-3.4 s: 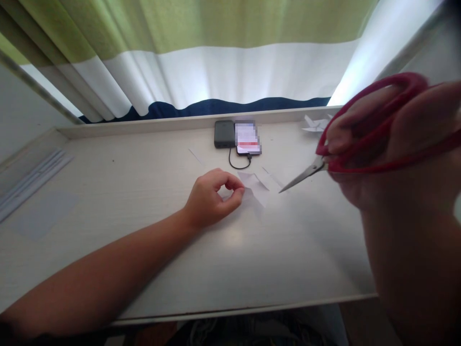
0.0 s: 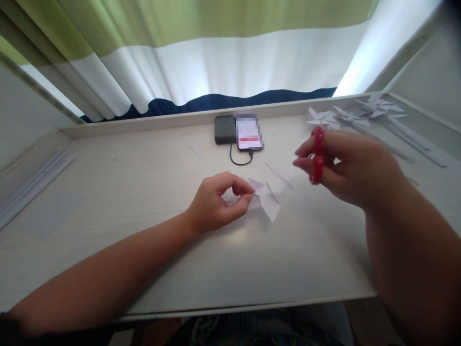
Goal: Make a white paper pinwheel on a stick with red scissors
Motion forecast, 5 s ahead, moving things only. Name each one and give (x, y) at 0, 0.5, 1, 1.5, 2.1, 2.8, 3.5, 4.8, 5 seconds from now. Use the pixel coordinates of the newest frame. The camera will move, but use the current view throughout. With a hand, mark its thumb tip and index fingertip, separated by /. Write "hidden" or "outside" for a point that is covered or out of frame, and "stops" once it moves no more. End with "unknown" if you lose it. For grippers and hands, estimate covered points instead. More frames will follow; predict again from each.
red-handled scissors: (318, 159) (300, 176) stops
folded white paper pinwheel head: (258, 197) (253, 187) (259, 196) (259, 197) (257, 194) (257, 195) (259, 200) (249, 200) (250, 201)
left hand: (246, 197)/(250, 195) (243, 189)/(244, 182) (251, 201)/(251, 199) (253, 204)/(248, 205) (251, 199)/(252, 191) (251, 198)/(253, 199) (254, 196)/(254, 199) (241, 201)/(245, 201) (242, 201)/(247, 200)
right hand: (300, 164)/(301, 163) (303, 171)/(296, 171) (263, 196)/(264, 211) (260, 204)/(259, 205) (262, 194)/(265, 202) (259, 197)/(262, 202) (262, 200)/(264, 203) (265, 203)/(261, 204) (263, 200)/(260, 202)

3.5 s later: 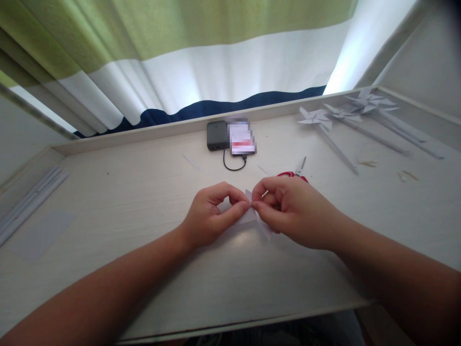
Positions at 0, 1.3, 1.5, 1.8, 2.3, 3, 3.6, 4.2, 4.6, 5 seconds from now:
folded white paper pinwheel head: (251, 209) (244, 207) (245, 208) (245, 207) (244, 206) (240, 204) (243, 202) (246, 203) stops
left hand: (246, 205)/(247, 207) (235, 209)/(240, 208) (237, 209)/(242, 207) (237, 208)/(242, 207) (239, 208)/(241, 207) (236, 205)/(231, 203) (239, 205)/(232, 205) (238, 209)/(242, 206) (239, 209)/(245, 208) (240, 208)/(245, 208)
right hand: (254, 208)/(257, 211) (260, 209)/(256, 211) (258, 207)/(255, 209) (255, 205)/(254, 205) (252, 202)/(252, 204) (251, 206)/(246, 208) (253, 205)/(252, 203) (259, 210)/(256, 205) (256, 203)/(260, 207) (253, 200)/(261, 207)

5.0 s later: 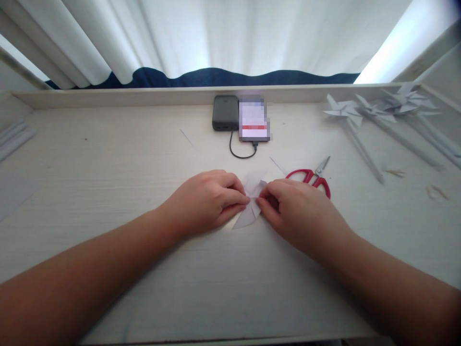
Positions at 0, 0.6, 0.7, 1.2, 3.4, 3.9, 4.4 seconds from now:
folded white paper pinwheel head: (253, 200) (253, 201) (254, 201) (253, 198) (271, 213) (263, 208) (259, 205)
left hand: (245, 205)/(250, 205) (246, 207)/(255, 200) (247, 206)/(256, 200) (246, 206)/(257, 201) (263, 225)/(266, 217) (248, 219)/(256, 211) (246, 219)/(252, 210)
right hand: (261, 197)/(269, 206) (261, 194)/(266, 203) (260, 194)/(266, 203) (263, 203)/(257, 207) unknown

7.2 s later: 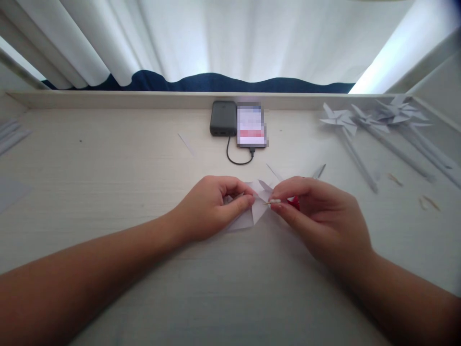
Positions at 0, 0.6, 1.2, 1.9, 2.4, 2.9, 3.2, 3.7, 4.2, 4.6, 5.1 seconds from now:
small wooden toothpick pin: (273, 202) (268, 196) (268, 198) (267, 203) (268, 204) (264, 209) (264, 210) (264, 208) (271, 200) stops
left hand: (254, 201)/(257, 201) (257, 201)/(257, 199) (259, 204)/(260, 199) (259, 209)/(260, 201) (254, 208)/(254, 207) (251, 210)/(249, 213) (252, 211)/(251, 210) (252, 211)/(256, 204) (241, 207)/(251, 199) (253, 203)/(257, 198) (257, 209)/(259, 196)
right hand: (275, 206)/(275, 201) (272, 201)/(269, 195) (274, 203)/(270, 198) (271, 210)/(273, 208) (271, 211)/(272, 210) (269, 216)/(270, 217) (269, 215)/(267, 216) (271, 214)/(267, 212) (279, 208)/(277, 207) stops

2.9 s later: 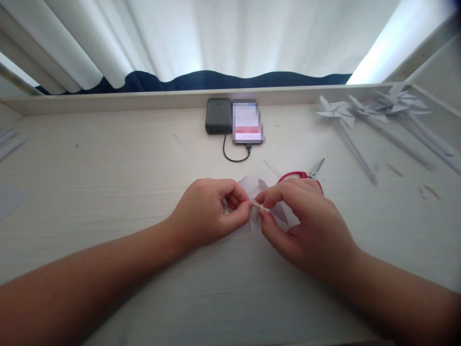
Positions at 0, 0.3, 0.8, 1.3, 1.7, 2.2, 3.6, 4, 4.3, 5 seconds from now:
small wooden toothpick pin: (260, 206) (261, 207) (261, 204) (268, 197) (268, 200) (268, 199) (267, 202) stops
left hand: (249, 208)/(247, 210) (249, 208)/(248, 208) (250, 209)/(253, 201) (238, 204)/(248, 197) (250, 200)/(254, 195) (254, 206)/(256, 193) (259, 212)/(258, 194) (256, 208)/(258, 196) (256, 207)/(257, 193) (258, 210)/(258, 192)
right hand: (266, 213)/(268, 213) (266, 211)/(264, 213) (268, 210)/(264, 209) (276, 204)/(274, 203) (276, 208)/(273, 203) (276, 206)/(275, 201) (277, 207)/(277, 211) (278, 208)/(277, 210) (278, 209)/(276, 212) (282, 209)/(281, 213)

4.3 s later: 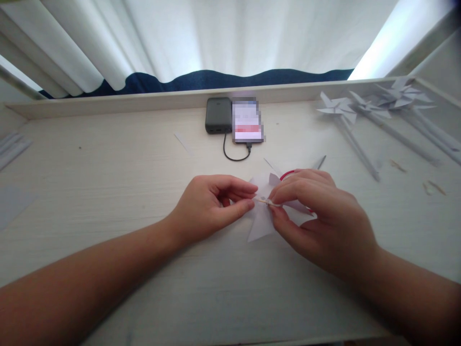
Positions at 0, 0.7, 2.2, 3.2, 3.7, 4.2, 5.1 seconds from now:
folded white paper pinwheel head: (263, 204) (264, 203) (261, 207) (256, 203) (251, 224) (252, 228) (254, 228)
small wooden toothpick pin: (267, 201) (268, 200) (260, 203) (267, 210) (263, 227) (259, 227) (258, 223)
left hand: (256, 205)/(258, 191) (258, 208)/(258, 190) (254, 211)/(256, 201) (233, 177)/(234, 171) (236, 212)/(244, 213) (242, 218)/(245, 221) (245, 217)/(247, 222)
right hand: (279, 207)/(276, 210) (282, 207)/(281, 210) (275, 211)/(269, 219) (275, 216)/(272, 217) (272, 229)/(270, 236) stops

